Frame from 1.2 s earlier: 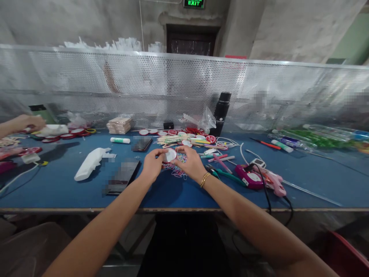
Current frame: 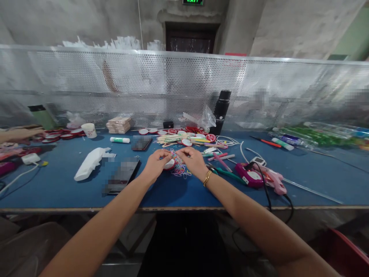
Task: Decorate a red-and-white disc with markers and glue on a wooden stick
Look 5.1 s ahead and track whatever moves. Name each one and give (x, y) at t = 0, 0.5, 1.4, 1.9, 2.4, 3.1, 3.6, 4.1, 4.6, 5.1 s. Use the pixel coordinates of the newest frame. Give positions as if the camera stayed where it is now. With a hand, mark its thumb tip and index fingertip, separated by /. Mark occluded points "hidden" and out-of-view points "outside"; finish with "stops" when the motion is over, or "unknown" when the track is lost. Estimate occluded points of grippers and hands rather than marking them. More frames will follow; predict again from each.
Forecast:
red-and-white disc: (169, 164) (167, 164) (168, 164) (170, 164) (168, 163) (169, 162) (171, 155) (174, 159) (174, 159) (169, 150)
left hand: (173, 156)/(172, 159) (169, 154)/(168, 156) (173, 156)/(172, 157) (174, 155)/(172, 159) (167, 151)/(167, 156) (168, 164)/(169, 159) (171, 153)/(166, 154) (176, 157)/(169, 158) (176, 157)/(169, 158) (170, 148)/(163, 150)
right hand: (177, 152)/(177, 154) (177, 154)/(178, 157) (176, 155)/(179, 158) (180, 152)/(181, 153) (181, 151)/(182, 155) (175, 164)/(177, 143) (172, 172)/(177, 145) (170, 175)/(174, 149) (168, 173)/(173, 151) (174, 158)/(178, 154)

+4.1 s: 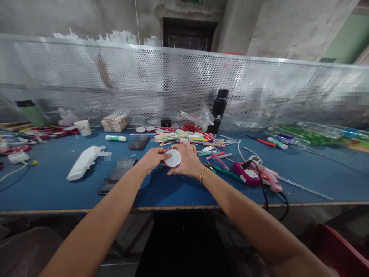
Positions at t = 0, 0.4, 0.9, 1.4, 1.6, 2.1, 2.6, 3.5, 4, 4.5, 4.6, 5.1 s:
red-and-white disc: (172, 158) (173, 157) (167, 148) (171, 151) (174, 152) (176, 152) (177, 151) (173, 155) (174, 154) (166, 148) stops
left hand: (174, 155)/(167, 157) (175, 155)/(167, 157) (169, 146)/(161, 149) (171, 150)/(170, 143) (173, 151)/(174, 144) (177, 160)/(178, 143) (176, 162)/(179, 145) (172, 146)/(168, 147) (172, 145)/(169, 146) (165, 147)/(162, 148) (165, 146)/(162, 148) (165, 151)/(164, 150)
right hand: (168, 174)/(172, 148) (167, 172)/(172, 149) (173, 156)/(176, 153) (179, 148)/(174, 143) (182, 148)/(176, 143) (184, 148)/(178, 143) (185, 147)/(179, 143) (180, 151)/(174, 144) (181, 150)/(175, 143) (180, 163)/(179, 164) (180, 168)/(179, 169) (180, 159)/(179, 160)

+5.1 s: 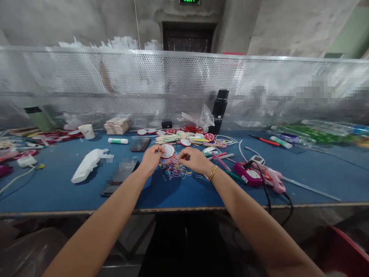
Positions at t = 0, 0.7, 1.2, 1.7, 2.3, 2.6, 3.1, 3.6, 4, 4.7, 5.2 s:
red-and-white disc: (167, 151) (172, 155) (171, 158) (175, 156) (176, 160) (175, 158) (172, 151) (174, 154) (174, 155) (172, 158) (177, 151)
left hand: (165, 153)/(165, 151) (172, 156)/(171, 160) (173, 156)/(171, 160) (174, 158)/(168, 149) (179, 157)/(173, 155) (176, 156)/(171, 152) (171, 150)/(166, 147) (172, 153)/(169, 147) (170, 145)/(170, 147) (170, 149)/(169, 150) (175, 156)/(173, 142)
right hand: (180, 161)/(180, 161) (178, 160)/(179, 162) (177, 159)/(169, 150) (173, 173)/(176, 145) (171, 176)/(174, 151) (170, 173)/(174, 150) (170, 162)/(171, 155) (181, 147)/(178, 149) (179, 153)/(179, 154) (177, 156)/(175, 150) (180, 152)/(180, 146)

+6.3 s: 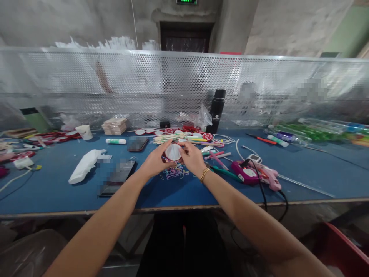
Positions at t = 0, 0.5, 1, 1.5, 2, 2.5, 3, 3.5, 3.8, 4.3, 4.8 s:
white tissue: (86, 165) (86, 165) (86, 165) (86, 165) (86, 165) (86, 165) (86, 165) (122, 185) (149, 201) (156, 199) (156, 199)
left hand: (175, 164)/(173, 142) (172, 160)/(171, 143) (173, 139)/(173, 141) (175, 142)/(174, 142) stops
right hand: (179, 150)/(177, 146) (176, 148)/(173, 148) (182, 149)/(182, 149) stops

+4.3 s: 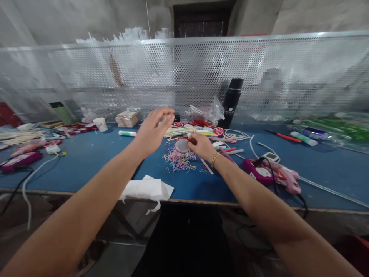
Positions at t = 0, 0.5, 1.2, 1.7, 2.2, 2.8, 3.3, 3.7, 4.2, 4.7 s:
red-and-white disc: (182, 145) (183, 142) (185, 138) stops
left hand: (172, 120)/(172, 116) (174, 126)/(176, 128) (186, 132)/(186, 132) (184, 134)/(184, 135) (183, 136)/(183, 136) (189, 146)/(190, 130) (189, 149)/(192, 132) (187, 148)/(194, 133) (185, 137)/(186, 133) (184, 137)/(183, 139)
right hand: (189, 143)/(189, 144) (189, 140)/(190, 141) (191, 136)/(191, 138) (190, 139)/(190, 139) (190, 139)/(190, 140) (192, 138)/(190, 133) (192, 137)/(190, 134) (191, 137)/(190, 134) (191, 138)/(189, 135) (191, 135)/(189, 135)

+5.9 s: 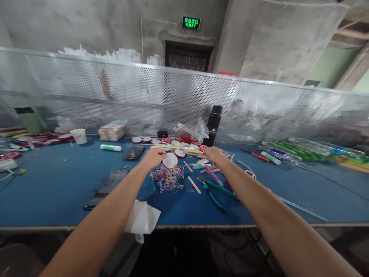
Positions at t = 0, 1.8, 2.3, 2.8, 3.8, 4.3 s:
red-and-white disc: (170, 160) (168, 160) (169, 165) (168, 170) (168, 159) (173, 157)
left hand: (167, 155)/(166, 157) (165, 155)/(165, 158) (167, 160)/(165, 163) (166, 164)/(165, 167) (165, 155)/(165, 158) (167, 155)/(167, 155)

